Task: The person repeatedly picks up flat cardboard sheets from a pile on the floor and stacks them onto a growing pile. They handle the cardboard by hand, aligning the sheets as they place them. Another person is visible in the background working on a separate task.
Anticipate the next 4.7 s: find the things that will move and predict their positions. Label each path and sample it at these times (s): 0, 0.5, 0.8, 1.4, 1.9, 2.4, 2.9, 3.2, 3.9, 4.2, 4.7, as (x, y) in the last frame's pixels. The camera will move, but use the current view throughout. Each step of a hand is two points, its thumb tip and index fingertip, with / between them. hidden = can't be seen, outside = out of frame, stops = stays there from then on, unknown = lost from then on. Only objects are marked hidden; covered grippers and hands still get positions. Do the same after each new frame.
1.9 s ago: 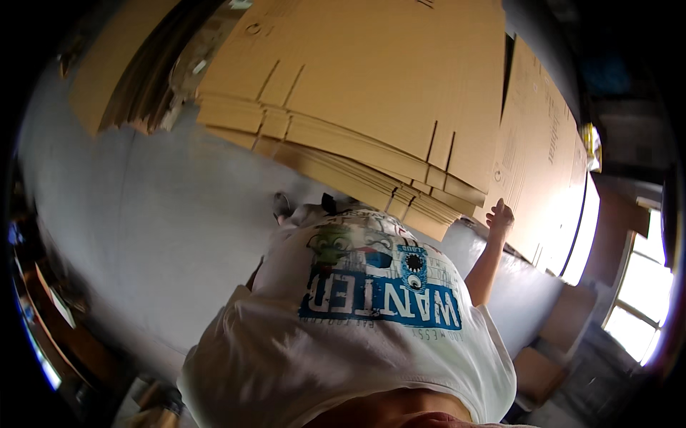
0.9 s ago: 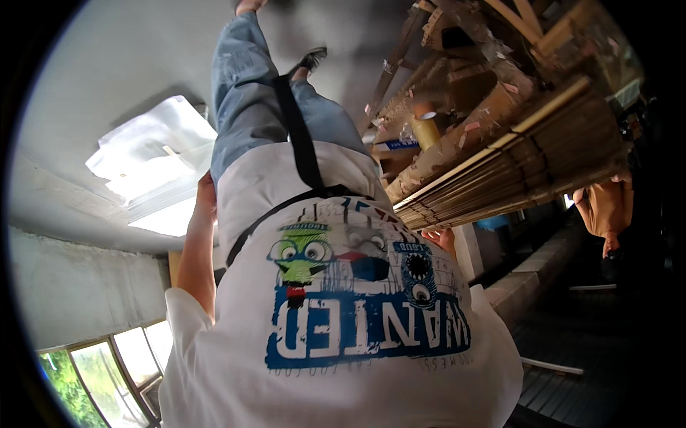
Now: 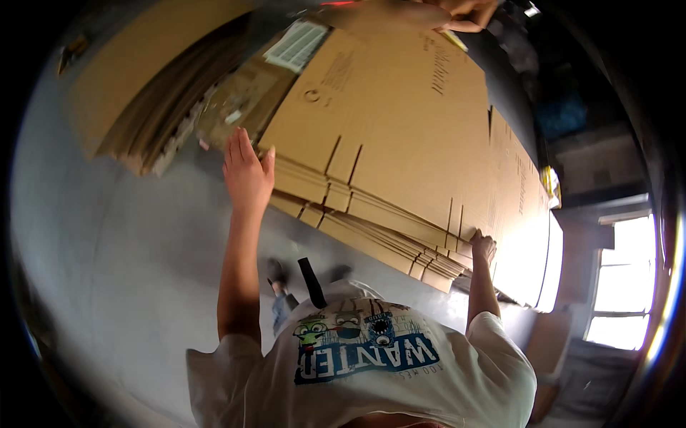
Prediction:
flat brown cardboard sheet: (386, 120) (421, 128) (450, 148) (515, 228) (487, 241) (510, 217) stops
flat brown cardboard sheet: hidden hidden hidden (455, 165) (455, 165) (429, 144) (409, 121) (404, 121) (410, 111) stops
left hand: (265, 155)/(248, 138) (271, 99)/(253, 104) (312, 114)/(305, 120) (482, 242)/(478, 240) (482, 264)/(480, 264) (288, 124)/(261, 105) (274, 115)/(252, 110) (282, 111)/(264, 103) stops
right hand: (477, 229)/(481, 242) (493, 236)/(488, 241) (538, 263)/(531, 261) (500, 267)/(496, 264) (482, 273)/(472, 275) (475, 234)/(463, 236) (473, 240)/(461, 241) (470, 231)/(473, 236) (488, 246)/(476, 246) (460, 247)/(453, 237) (455, 242)/(449, 235)

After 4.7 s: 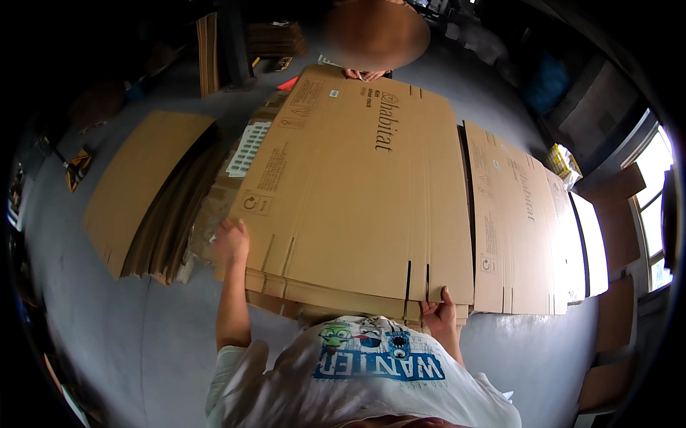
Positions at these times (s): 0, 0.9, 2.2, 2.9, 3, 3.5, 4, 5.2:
flat brown cardboard sheet: (359, 180) (388, 194) (514, 239) (514, 232) stops
flat brown cardboard sheet: hidden hidden (434, 223) (394, 205) (393, 203) (383, 192) (364, 181) (419, 172)
left hand: (240, 222)/(228, 224) (249, 212)/(246, 218) (247, 221)/(233, 220) (226, 217)/(212, 220) (224, 219)/(210, 222) (228, 222)/(214, 223) (228, 225)/(217, 228) (345, 223)/(341, 224)
right hand: (446, 288)/(439, 283) (512, 284)/(505, 272) (496, 297)/(500, 299) (459, 281)/(462, 281) (470, 275)/(470, 273) (453, 281)/(445, 277) (453, 283)/(446, 278) (494, 262)/(484, 255)

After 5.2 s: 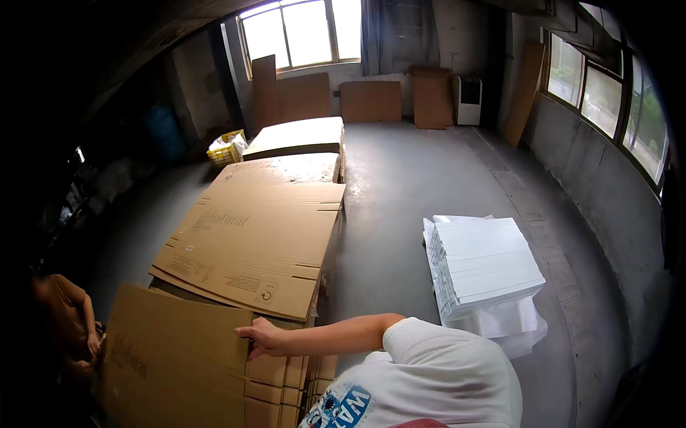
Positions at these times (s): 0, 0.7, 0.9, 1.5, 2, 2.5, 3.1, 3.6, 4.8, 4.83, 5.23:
flat brown cardboard sheet: (177, 364) (247, 252) (251, 250) stops
flat brown cardboard sheet: hidden (196, 382) (196, 382) (196, 382) (196, 383) (200, 391) (209, 403) (194, 418) (198, 427) stops
left hand: outside (243, 318)/(241, 324) (275, 313)/(271, 313) (200, 426)/(193, 427) outside outside outside outside stops
right hand: (236, 328)/(233, 334) (284, 287)/(291, 279) (304, 284)/(308, 282) (292, 319)/(291, 307) (297, 358)/(294, 345) (278, 345)/(286, 339) (285, 343)/(289, 348) (284, 341)/(288, 347) (290, 336)/(294, 339) stops

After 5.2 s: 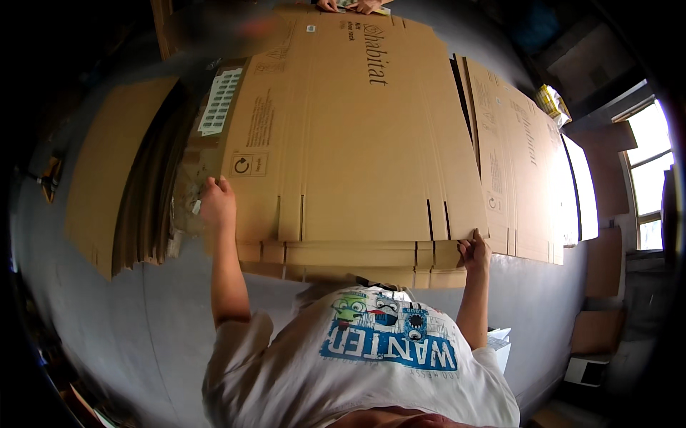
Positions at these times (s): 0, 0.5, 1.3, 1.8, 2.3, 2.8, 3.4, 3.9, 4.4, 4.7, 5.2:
flat brown cardboard sheet: (352, 131) (361, 134) (532, 190) (535, 199) (529, 180) (527, 185) stops
flat brown cardboard sheet: hidden hidden (415, 151) (415, 151) (371, 146) (356, 143) (372, 152) (387, 162) (383, 168) (384, 156) (457, 172)
left hand: (222, 179)/(215, 186) (221, 180)/(215, 187) (465, 185)/(459, 182) (490, 238)/(486, 232) (272, 200)/(260, 192) (221, 216)/(205, 212) (217, 210)/(206, 211) (216, 208)/(205, 205) (202, 201)/(197, 204) (198, 189)/(193, 196) (277, 194)/(265, 185)
right hand: (477, 229)/(472, 234) (479, 233)/(475, 238) (538, 259)/(532, 256) (505, 253)/(508, 256) (505, 254)/(504, 255) (471, 242)/(475, 245) (475, 233)/(473, 233) (469, 228)/(465, 225) (470, 229)/(469, 229) (479, 230)/(475, 235) (553, 245)/(547, 242)

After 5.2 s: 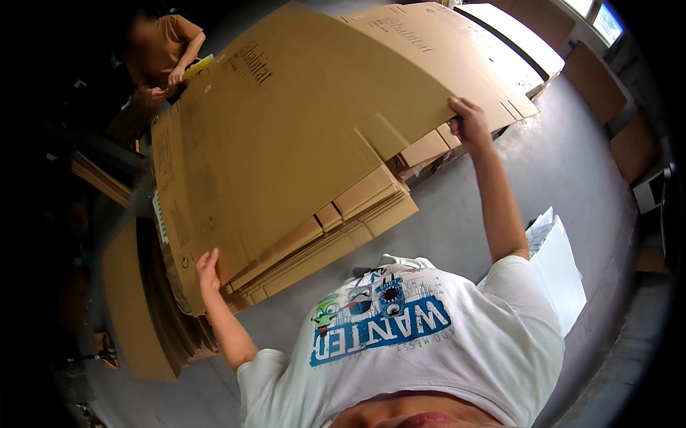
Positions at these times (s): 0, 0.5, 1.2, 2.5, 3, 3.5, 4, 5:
flat brown cardboard sheet: (289, 134) (459, 77) (436, 75) (403, 69) stops
flat brown cardboard sheet: hidden (296, 140) (296, 140) (230, 179) (240, 164) (233, 172) (228, 179) (229, 178)
left hand: (220, 243)/(216, 242) (406, 136)/(398, 139) (379, 151)/(374, 146) (196, 283)/(188, 288) (186, 282)/(185, 288) (188, 279)/(192, 287) stops
right hand: (461, 101)/(456, 104) (488, 132)/(490, 138) (474, 131)/(476, 137) (380, 150)/(381, 156) (378, 142)/(375, 141) (384, 157)/(382, 155) stops

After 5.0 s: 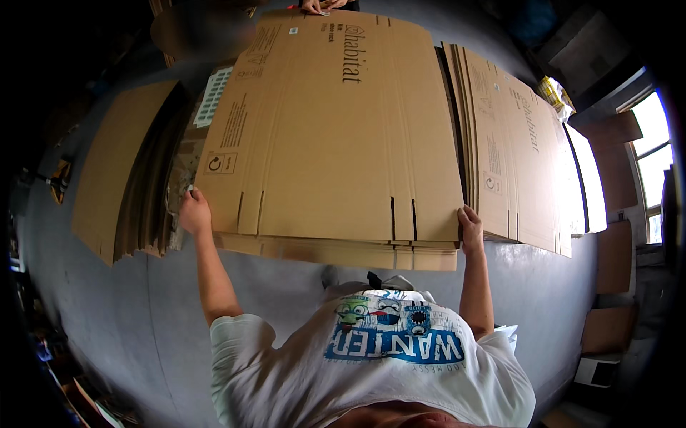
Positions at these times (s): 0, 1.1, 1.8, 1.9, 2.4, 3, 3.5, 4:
flat brown cardboard sheet: (338, 126) (531, 175) (544, 178) (540, 176) (537, 167) (522, 150) stops
flat brown cardboard sheet: hidden (362, 115) (362, 115) (362, 115) (362, 115) (343, 139) (338, 131) (334, 132)
left hand: (195, 189)/(193, 197) (379, 181)/(374, 181) (459, 196)/(449, 192) (458, 197)/(445, 192) (477, 201)/(466, 190) (233, 195)/(204, 200) (199, 190)/(178, 197) (196, 198)/(192, 206)
right hand: (461, 209)/(458, 204) (575, 236)/(574, 233) (544, 239)/(548, 234) (543, 235)/(545, 229) (544, 221)/(544, 217) (452, 227)/(457, 212) (448, 225)/(450, 212) (457, 206)/(460, 195)

